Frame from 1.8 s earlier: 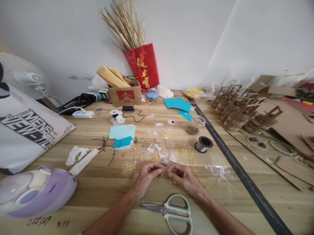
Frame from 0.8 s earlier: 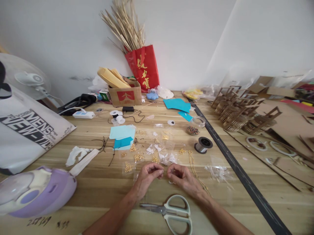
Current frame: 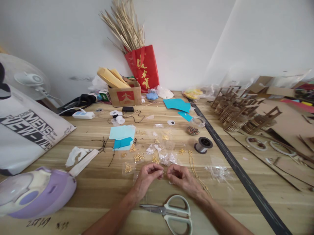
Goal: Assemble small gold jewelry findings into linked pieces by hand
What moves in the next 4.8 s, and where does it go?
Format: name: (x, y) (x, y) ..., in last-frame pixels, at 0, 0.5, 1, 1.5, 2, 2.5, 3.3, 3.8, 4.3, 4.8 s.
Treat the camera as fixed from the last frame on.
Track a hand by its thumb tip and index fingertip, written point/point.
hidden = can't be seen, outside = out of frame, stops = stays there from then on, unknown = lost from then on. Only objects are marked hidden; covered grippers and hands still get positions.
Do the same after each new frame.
left hand: (164, 172)/(164, 172) (164, 174)/(164, 171) (165, 173)/(164, 171) (165, 174)/(165, 172) (166, 175)/(165, 175) (165, 173)/(165, 174) (166, 175)/(164, 175) (166, 176)/(164, 175) (169, 177)/(165, 177) (169, 177)/(163, 175)

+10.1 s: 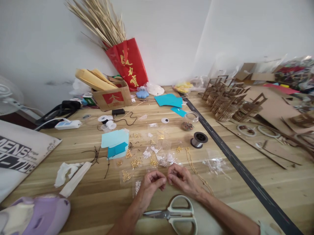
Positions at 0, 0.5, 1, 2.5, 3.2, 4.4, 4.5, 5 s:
right hand: (168, 175)/(170, 179) (167, 179)/(165, 174) (168, 177)/(169, 181) (167, 177)/(166, 181) (168, 181)/(167, 188) (168, 176)/(170, 182) stops

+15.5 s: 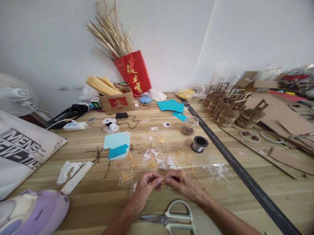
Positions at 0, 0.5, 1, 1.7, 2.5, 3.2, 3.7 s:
left hand: (164, 178)/(163, 183) (164, 177)/(162, 183) (160, 174)/(162, 182) (158, 172)/(163, 177) (162, 176)/(163, 181) (162, 178)/(161, 183) (159, 174)/(162, 181)

